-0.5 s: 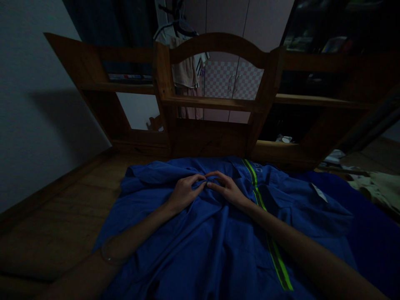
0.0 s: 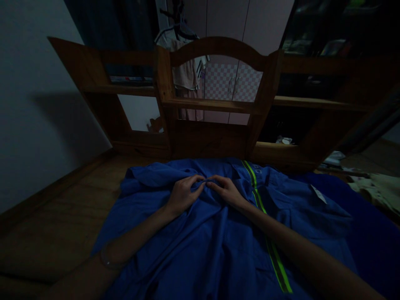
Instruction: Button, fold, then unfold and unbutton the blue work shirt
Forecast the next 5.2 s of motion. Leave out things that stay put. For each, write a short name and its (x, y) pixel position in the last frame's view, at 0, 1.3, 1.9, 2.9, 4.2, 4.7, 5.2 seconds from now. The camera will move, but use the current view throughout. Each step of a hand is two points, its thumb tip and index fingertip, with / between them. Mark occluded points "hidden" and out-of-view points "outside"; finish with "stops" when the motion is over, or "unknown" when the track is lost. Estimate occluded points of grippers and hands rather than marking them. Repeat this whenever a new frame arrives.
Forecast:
right hand: (208, 184)/(204, 180) (205, 193)/(204, 185) (207, 186)/(208, 183) (207, 187)/(207, 184) (208, 188)/(209, 183) (209, 192)/(209, 185) (209, 191)/(211, 186)

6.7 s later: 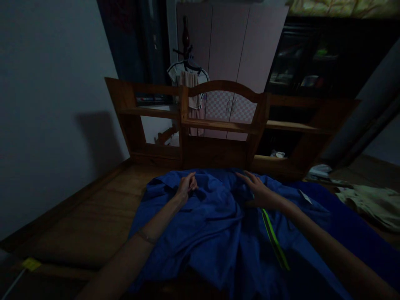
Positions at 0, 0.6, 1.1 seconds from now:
blue work shirt with neon stripe: (225, 225) (226, 230) (99, 59)
left hand: (196, 172)/(192, 186) (182, 201)/(179, 237) (124, 295)/outside
right hand: (244, 206)/(235, 180) (240, 183)/(232, 172) (146, 23)/outside

